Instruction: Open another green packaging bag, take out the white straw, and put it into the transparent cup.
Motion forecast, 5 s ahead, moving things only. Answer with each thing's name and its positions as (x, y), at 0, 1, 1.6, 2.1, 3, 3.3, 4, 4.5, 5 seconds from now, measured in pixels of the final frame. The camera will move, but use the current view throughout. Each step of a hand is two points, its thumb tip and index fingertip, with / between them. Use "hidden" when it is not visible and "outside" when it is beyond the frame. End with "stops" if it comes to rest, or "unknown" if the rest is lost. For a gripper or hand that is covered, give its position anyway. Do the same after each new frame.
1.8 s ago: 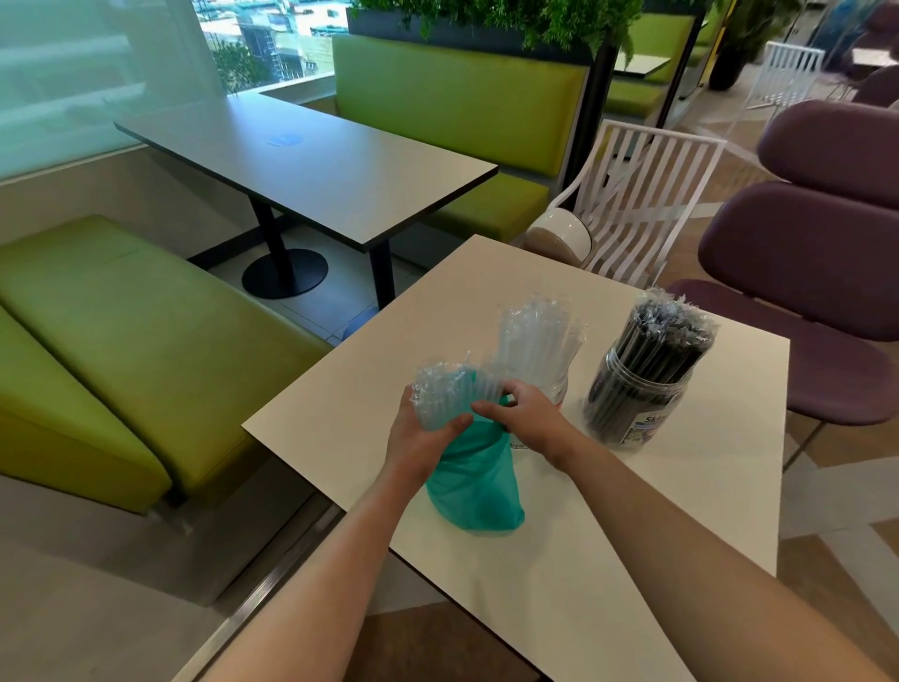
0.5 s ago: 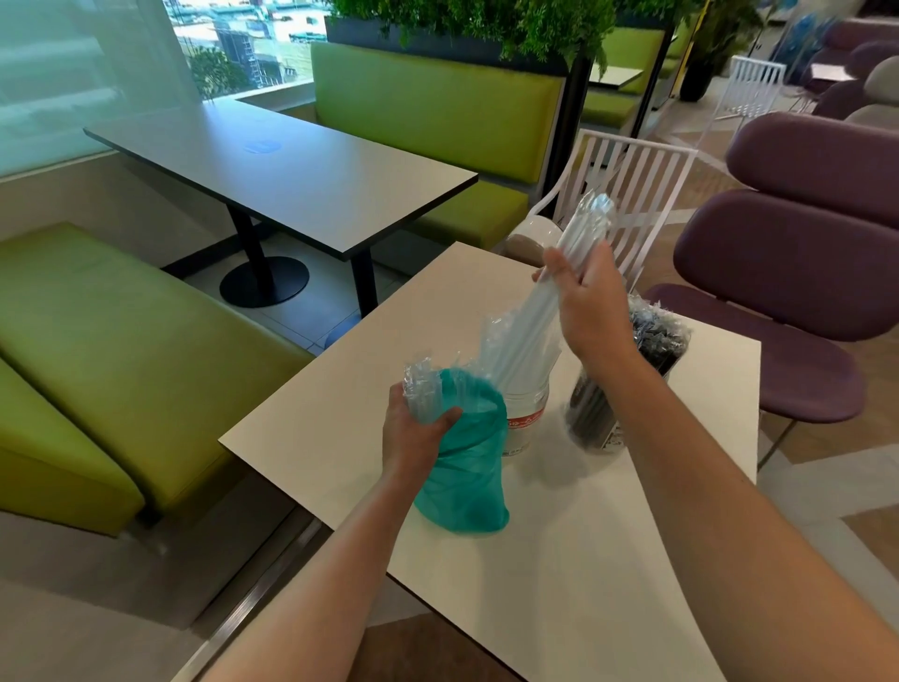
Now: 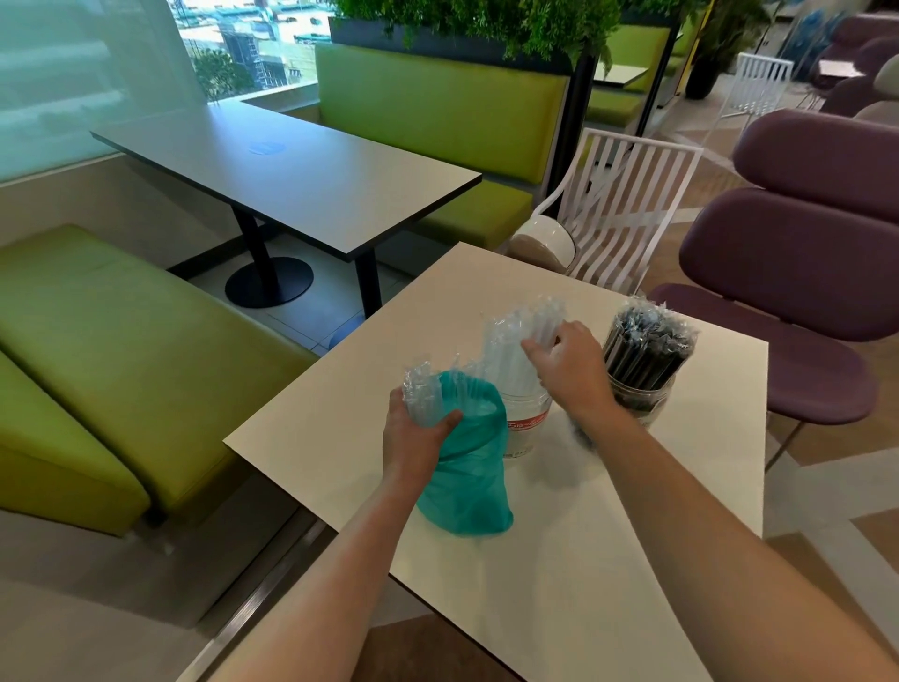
green plastic bag: (468, 463) (464, 464) (463, 464) (457, 468) (457, 477) stops
bunch of wrapped white straws: hidden hidden hidden hidden (484, 377) (504, 354) (525, 314) (508, 338) hidden
right hand: (524, 335)/(543, 345) (484, 352)/(503, 316) (501, 340)/(508, 324) (476, 390)/(485, 383) (465, 377)/(470, 380) (503, 311)/(514, 310) (515, 278)/(539, 256) (491, 305)/(500, 284) (485, 354)/(484, 333)

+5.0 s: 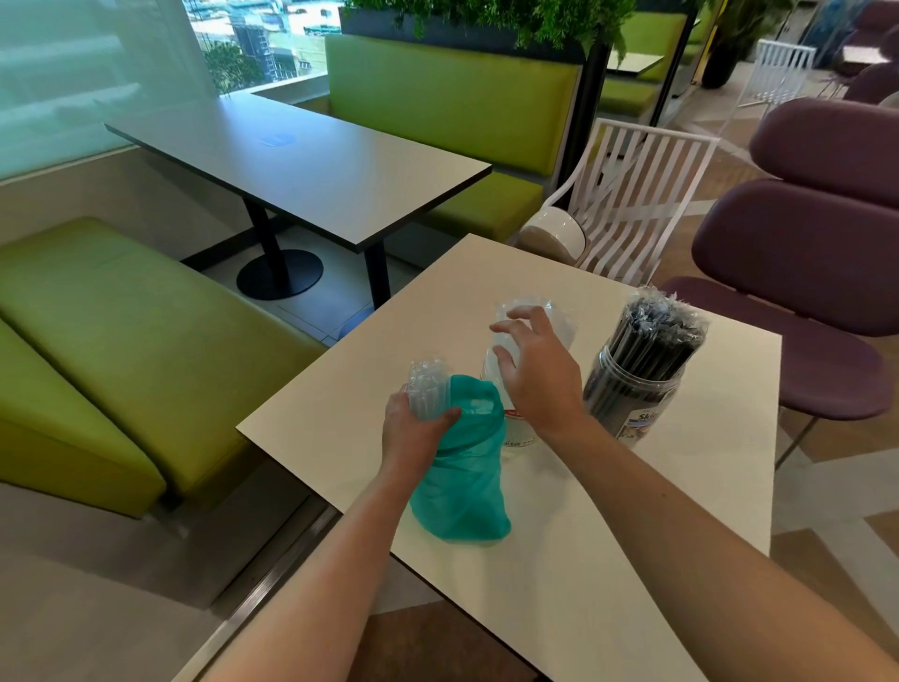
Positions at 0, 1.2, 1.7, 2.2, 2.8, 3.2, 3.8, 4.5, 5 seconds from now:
green plastic bag: (464, 467) (471, 479) (462, 482) (457, 486) (459, 487) (456, 489) (454, 485) (453, 480) (460, 473)
bunch of wrapped white straws: hidden hidden (489, 383) (502, 381) (549, 314) (536, 312) hidden hidden hidden
left hand: (462, 404)/(425, 387) (468, 429)/(443, 399) (471, 420)/(455, 405) (474, 417)/(455, 396) (473, 416)/(452, 392) (470, 416)/(450, 391) (465, 414)/(445, 392) (462, 407)/(441, 389) (464, 401)/(443, 385)
right hand: (494, 343)/(492, 322) (461, 396)/(472, 383) (472, 392)/(475, 394) (479, 387)/(480, 396) (563, 245)/(559, 250) (527, 273)/(543, 256) (509, 330)/(518, 298) (499, 332)/(505, 300) (504, 340)/(512, 292)

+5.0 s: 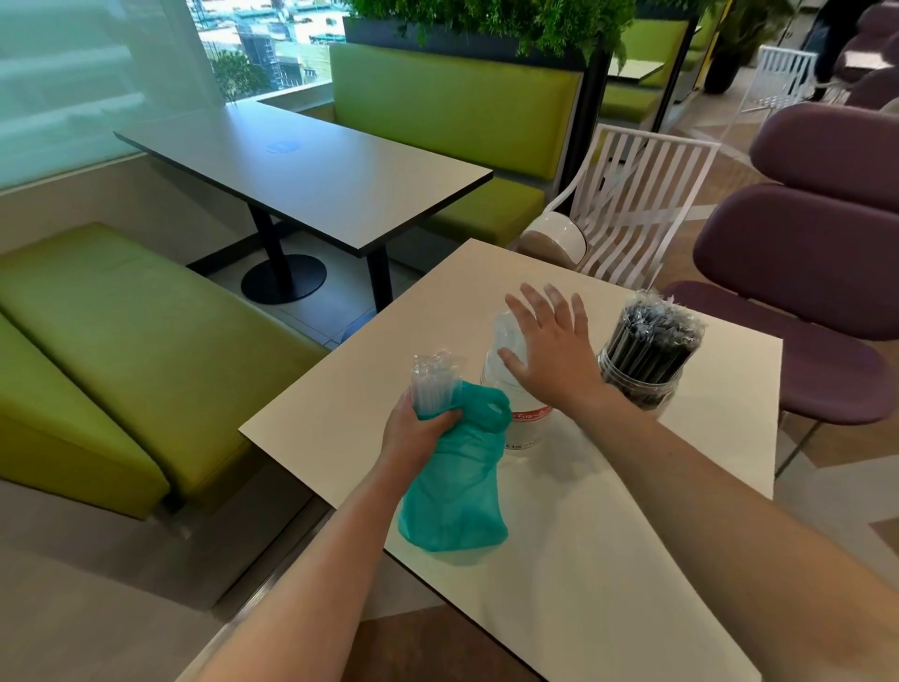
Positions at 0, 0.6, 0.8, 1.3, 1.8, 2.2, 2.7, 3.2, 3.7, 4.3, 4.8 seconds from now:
green plastic bag: (458, 474) (463, 490) (460, 493) (462, 488) (466, 486) (484, 484) (481, 487) (481, 483) (482, 486) (476, 486) (457, 483)
bunch of wrapped white straws: hidden hidden (472, 388) (504, 384) (558, 318) (561, 289) (542, 331) hidden hidden hidden hidden
left hand: (462, 403)/(442, 387) (472, 431)/(450, 400) (467, 420)/(456, 408) (477, 409)/(464, 402) (499, 386)/(474, 401) (511, 368)/(487, 370) (508, 373)/(490, 367) (509, 372)/(489, 367) (507, 373)/(489, 365) (505, 373)/(484, 361) (475, 373)/(464, 383)
right hand: (502, 343)/(510, 296) (448, 403)/(455, 390) (464, 399)/(463, 399) (485, 384)/(491, 393) (557, 264)/(571, 264) (552, 247)/(570, 238) (531, 307)/(549, 295) (512, 352)/(523, 311) (513, 346)/(511, 308) (515, 355)/(515, 302) (481, 390)/(474, 386)

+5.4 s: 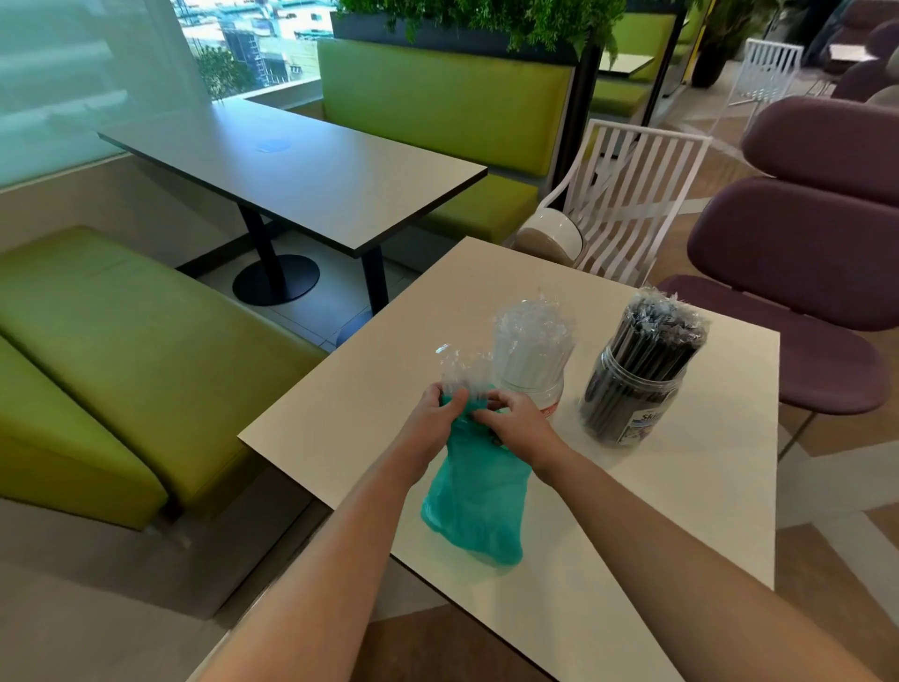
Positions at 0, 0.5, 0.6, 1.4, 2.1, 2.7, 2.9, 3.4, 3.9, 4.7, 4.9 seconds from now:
bunch of wrapped white straws: (480, 377) (504, 375) (510, 369) (588, 297) (553, 335) hidden hidden hidden hidden hidden hidden
left hand: (470, 387)/(465, 388) (483, 398)/(475, 397) (479, 392)/(473, 392) (521, 367)/(483, 350) (518, 374)/(481, 351) (519, 376)/(483, 351) (521, 377)/(486, 353) (520, 377)/(486, 351) (519, 378)/(481, 353) (489, 385)/(474, 400) (487, 398)/(482, 391)
right hand: (474, 408)/(471, 399) (489, 376)/(498, 398) (500, 367)/(505, 389) (595, 231)/(596, 239) (541, 326)/(557, 294) (517, 336)/(541, 286) (514, 341)/(510, 309) (522, 356)/(512, 313) (526, 356)/(522, 313) (471, 421)/(470, 404) (474, 415)/(476, 401)

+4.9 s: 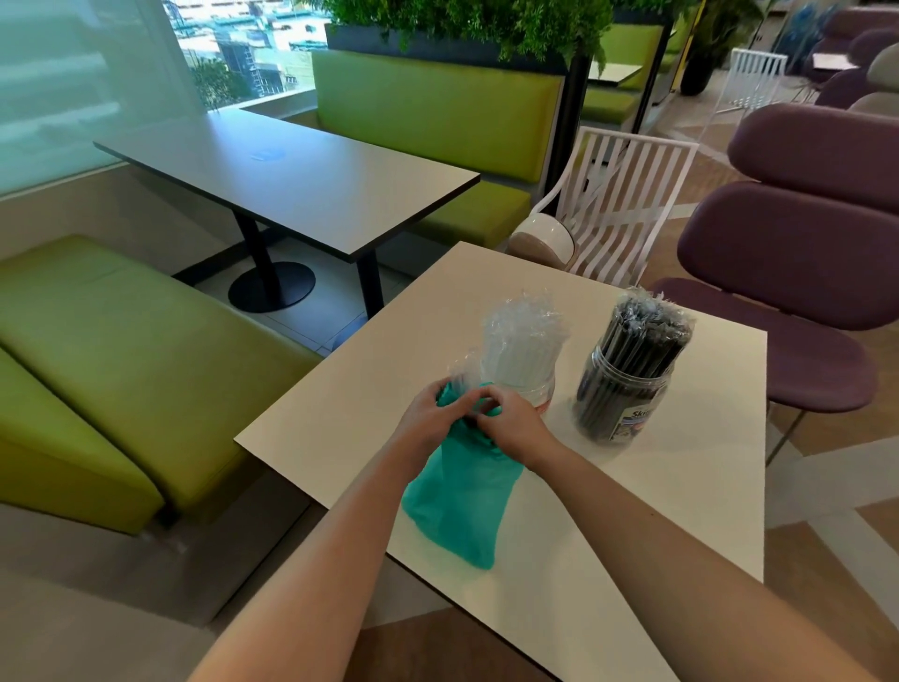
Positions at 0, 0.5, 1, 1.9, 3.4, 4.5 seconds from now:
green plastic bag: (464, 485) (478, 479) (481, 476) (474, 486) (475, 468) (472, 506)
bunch of wrapped white straws: (464, 374) (507, 373) (542, 327) (531, 326) hidden hidden
left hand: (479, 395)/(474, 389) (474, 407)/(485, 382) (483, 378)/(487, 382) (504, 374)/(479, 348) (532, 388)/(482, 345) (506, 413)/(494, 398)
right hand: (467, 413)/(469, 400) (484, 384)/(507, 400) (534, 291)/(542, 300) (510, 337)/(532, 324) (515, 315)/(509, 284) (482, 442)/(482, 428)

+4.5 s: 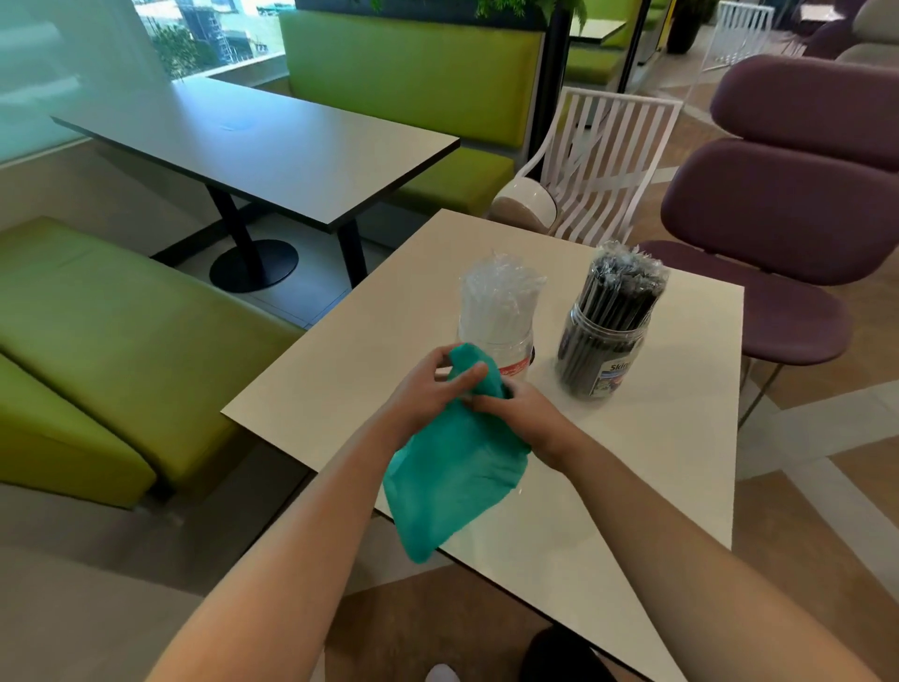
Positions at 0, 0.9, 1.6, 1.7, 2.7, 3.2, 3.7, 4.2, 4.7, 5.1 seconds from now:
green plastic bag: (454, 457) (457, 470) (462, 442) (463, 444) (465, 472) (469, 464) (474, 464) (486, 446) (592, 461) (745, 471)
left hand: (484, 367)/(473, 355) (460, 440)/(440, 442) (446, 418)/(438, 423) (450, 416)/(444, 425) (444, 457)/(449, 413) (463, 455)/(451, 431) (449, 454)/(461, 438) (478, 441)/(473, 439) (593, 430)/(580, 439) (753, 449)/(728, 457)
right hand: (462, 396)/(462, 384) (512, 395)/(516, 386) (497, 403)/(509, 397) (462, 453)/(471, 432) (457, 474)/(466, 437) (493, 452)/(475, 435) (485, 464)/(497, 434) (484, 462)/(490, 419) (610, 458)/(592, 437) (747, 471)/(746, 447)

